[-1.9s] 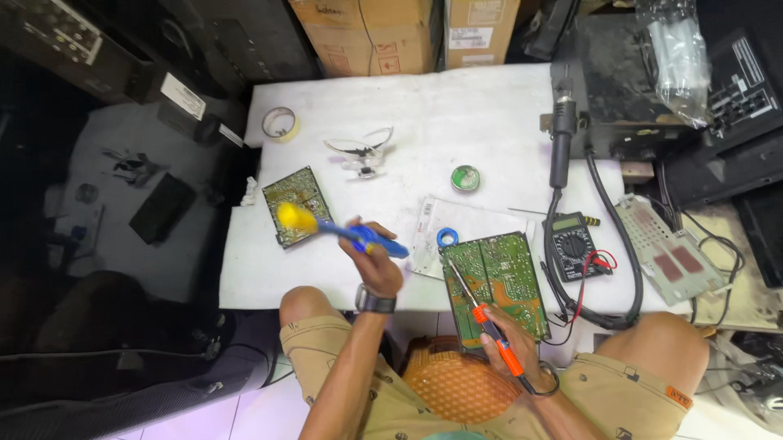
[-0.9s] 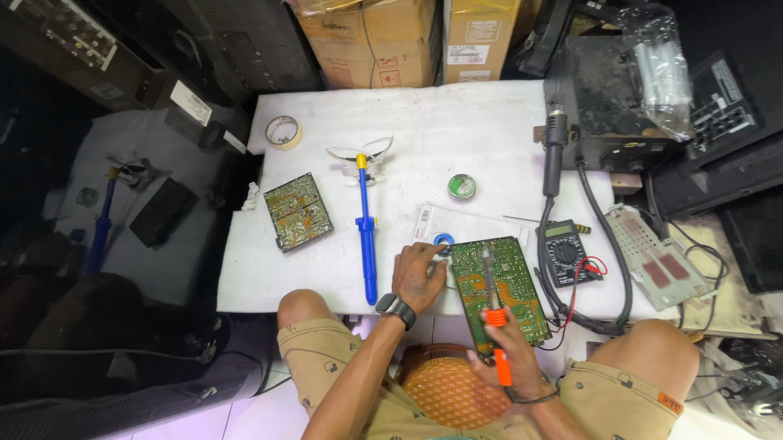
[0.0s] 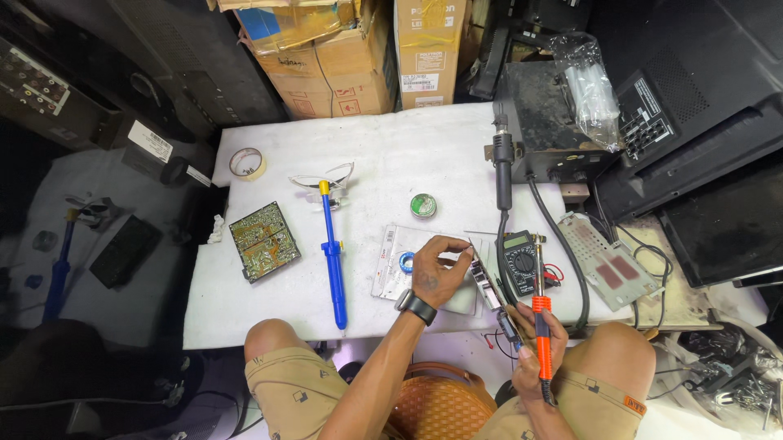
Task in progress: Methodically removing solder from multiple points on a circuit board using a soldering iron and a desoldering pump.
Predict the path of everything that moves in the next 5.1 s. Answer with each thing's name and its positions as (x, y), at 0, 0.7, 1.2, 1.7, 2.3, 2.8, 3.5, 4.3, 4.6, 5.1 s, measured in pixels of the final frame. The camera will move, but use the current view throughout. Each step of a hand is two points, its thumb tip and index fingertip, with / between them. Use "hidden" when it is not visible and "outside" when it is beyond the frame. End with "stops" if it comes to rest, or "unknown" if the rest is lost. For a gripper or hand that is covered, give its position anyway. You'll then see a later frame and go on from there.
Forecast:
large green circuit board: (499, 301) (492, 296) (471, 301) (458, 304) stops
orange soldering iron: (541, 306) (530, 306) (478, 318) (443, 328) (437, 328) (435, 325) (434, 325) (434, 324) (434, 328) (469, 306)
left hand: (469, 251)/(469, 249) (458, 251)/(458, 249) (426, 262)/(427, 260) (408, 272)/(409, 269) (409, 272)/(409, 272) (407, 271)/(407, 271) (408, 271)/(406, 271) (410, 272)/(411, 268) stops
right hand: (522, 347)/(542, 314) (511, 347)/(532, 314) (457, 360)/(470, 323) (428, 368)/(436, 336) (426, 365)/(430, 337) (426, 361)/(427, 335) (428, 360)/(427, 336) (427, 358)/(426, 335) (421, 371)/(428, 340) (476, 321)/(479, 302)

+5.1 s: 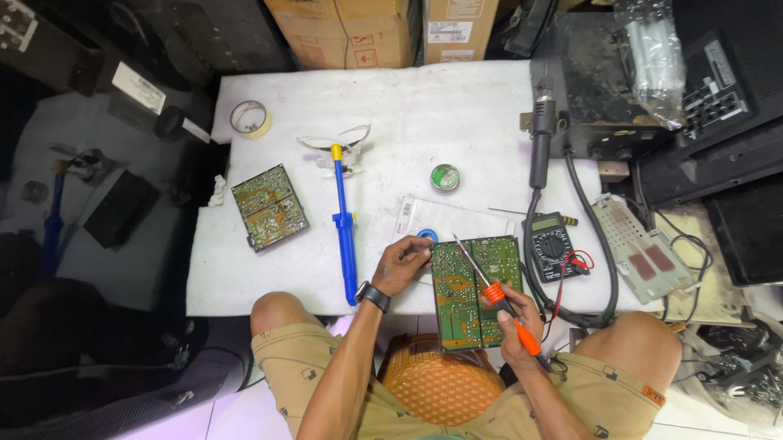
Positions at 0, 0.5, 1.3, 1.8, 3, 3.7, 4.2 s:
large green circuit board: (478, 292) (480, 294) (481, 290) (479, 291) (544, 312) (574, 320) (574, 316)
orange soldering iron: (494, 295) (500, 297) (494, 295) (495, 294) (576, 268) (631, 303) (634, 298)
yellow and black screwdriver: (553, 218) (553, 218) (553, 218) (553, 218) (553, 218) (553, 218) (516, 204)
left hand: (429, 253)/(433, 246) (431, 258)/(433, 253) (433, 251)/(436, 242) (425, 252)/(428, 247) (538, 273)/(539, 258) (504, 222)/(508, 207) (482, 205)/(496, 195)
right hand: (501, 312)/(504, 290) (512, 313)/(505, 294) (505, 310)/(499, 290) (506, 307)/(499, 288) (596, 289)/(589, 266) (582, 337)/(641, 306) (583, 336)/(637, 301)

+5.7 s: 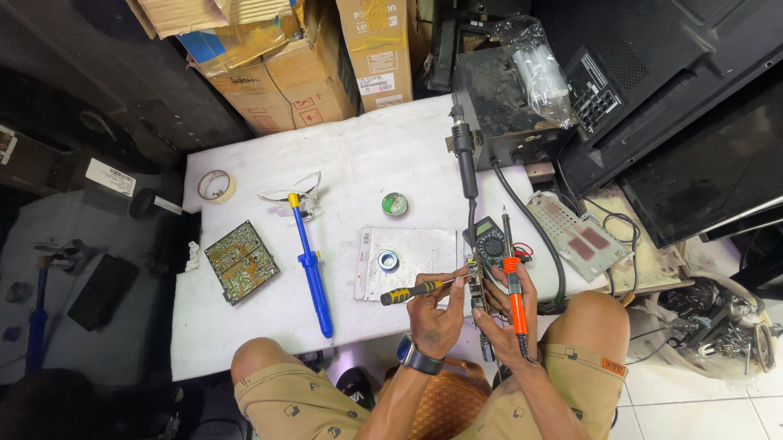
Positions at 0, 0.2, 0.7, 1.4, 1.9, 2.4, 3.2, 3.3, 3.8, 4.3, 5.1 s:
large green circuit board: (482, 306) (479, 304) (477, 302) (464, 287) (461, 287) (463, 297) (484, 298) (482, 298) (473, 297) (448, 293) (434, 299)
orange soldering iron: (511, 266) (508, 267) (505, 263) (488, 264) (485, 262) (494, 258) (508, 253) (507, 253) (499, 255) (462, 264) (421, 274)
yellow and black screwdriver: (422, 288) (420, 292) (432, 300) (443, 332) (446, 326) (438, 295) (463, 287) (463, 286) (458, 285) (429, 282) (392, 299)
left hand: (460, 281)/(458, 276) (457, 283)/(452, 279) (458, 285)/(452, 285) (459, 299)/(455, 290) (442, 307)/(444, 279) (433, 300)/(436, 279) (464, 285)/(467, 266) (463, 287)/(467, 268) (456, 287)/(459, 271) (424, 286)/(425, 272) (392, 291)/(393, 282)
right hand: (477, 313)/(517, 267) (475, 312)/(514, 267) (469, 312)/(509, 264) (454, 310)/(490, 265) (448, 312)/(490, 263) (460, 306)/(503, 256) (481, 298)/(519, 250) (482, 299)/(518, 251) (469, 301)/(507, 252) (433, 315)/(466, 264) (401, 318)/(420, 274)

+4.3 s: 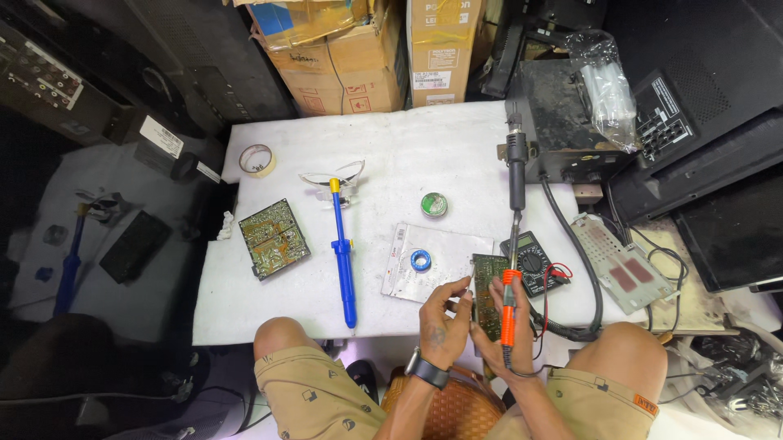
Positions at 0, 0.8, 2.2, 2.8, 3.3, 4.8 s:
large green circuit board: (492, 306) (470, 308) (468, 307) (469, 308) (469, 309) (487, 309)
orange soldering iron: (511, 279) (462, 281) (464, 310) (462, 313) (459, 313) (492, 288)
yellow and black screwdriver: (471, 291) (424, 301) (418, 322) (417, 323) (418, 324) (446, 323)
left hand: (467, 295)/(469, 280) (426, 294)/(428, 284) (424, 290)/(424, 280) (424, 291)/(424, 281) (424, 291)/(425, 282) (449, 296)/(448, 283)
right hand: (473, 325)/(515, 278) (435, 322)/(460, 281) (468, 324)/(470, 305) (463, 327)/(466, 307) (463, 328)/(465, 307) (471, 315)/(485, 292)

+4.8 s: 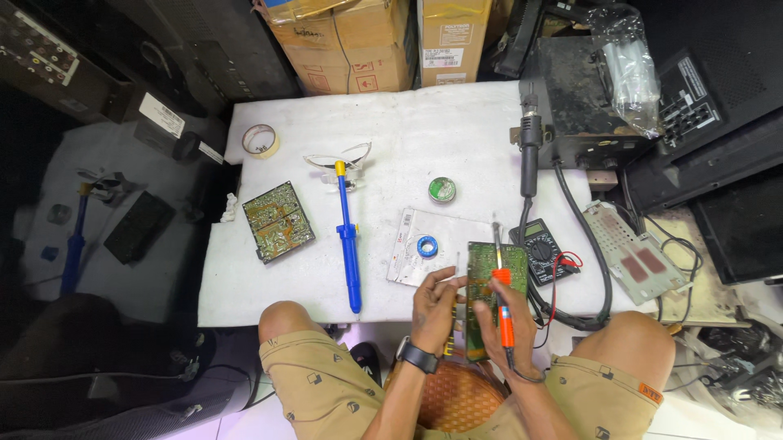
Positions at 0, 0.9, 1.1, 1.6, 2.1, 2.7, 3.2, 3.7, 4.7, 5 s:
large green circuit board: (495, 299) (543, 312) (542, 311) (535, 309) (530, 307) (531, 309) (532, 309) (529, 309) (501, 298) (488, 300)
orange soldering iron: (502, 279) (578, 286) (575, 285) (568, 280) (564, 281) (568, 283) (567, 284) (562, 284) (505, 285) (484, 282)
yellow and black screwdriver: (453, 312) (515, 265) (515, 266) (510, 256) (509, 251) (512, 294) (520, 301) (516, 299) (459, 286) (439, 285)
left hand: (456, 285)/(456, 272) (542, 274)/(548, 259) (546, 272)/(545, 263) (530, 264)/(532, 261) (522, 266)/(525, 260) (508, 295)/(515, 281) (519, 304)/(526, 288) (516, 302)/(522, 286) (467, 283)/(468, 268) (443, 281)/(445, 275)
right hand: (479, 305)/(495, 283) (543, 318)/(582, 288) (542, 317)/(579, 288) (533, 313)/(572, 283) (528, 312)/(568, 282) (535, 315)/(573, 286) (533, 317)/(571, 288) (528, 318)/(565, 287) (466, 318)/(503, 286) (448, 318)/(478, 281)

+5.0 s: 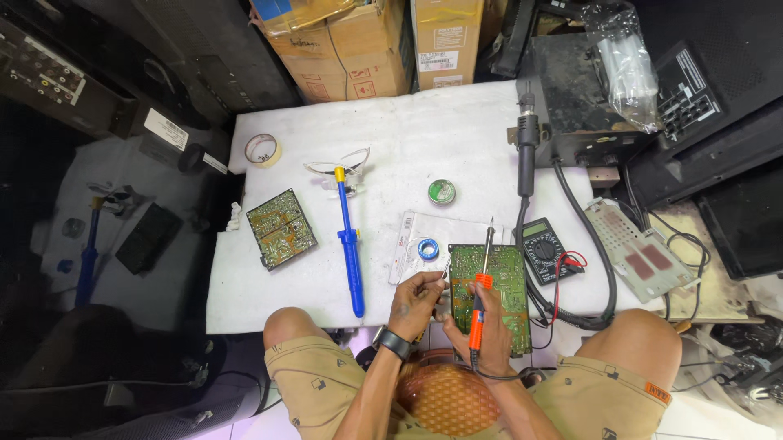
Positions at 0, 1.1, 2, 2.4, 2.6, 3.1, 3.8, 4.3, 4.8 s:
large green circuit board: (488, 299) (478, 295) (479, 295) (480, 296) (479, 296) (488, 300) (538, 313) stops
orange soldering iron: (483, 282) (475, 295) (469, 301) (469, 302) (470, 302) (496, 278) (578, 270) stops
yellow and black screwdriver: (439, 286) (426, 277) (427, 277) (427, 276) (427, 276) (433, 285) (499, 277) (509, 270) (509, 259)
left hand: (443, 283)/(444, 276) (432, 271)/(436, 275) (431, 273)/(435, 274) (432, 271)/(435, 272) (432, 271)/(435, 273) (436, 278)/(440, 279) (524, 273)/(527, 256) (540, 270)/(542, 262) (529, 264)/(533, 262)
right hand: (448, 319)/(477, 282) (478, 310)/(484, 289) (471, 319)/(474, 301) (470, 320)/(473, 302) (470, 320)/(473, 302) (461, 316)/(489, 281) (541, 314)/(584, 273) stops

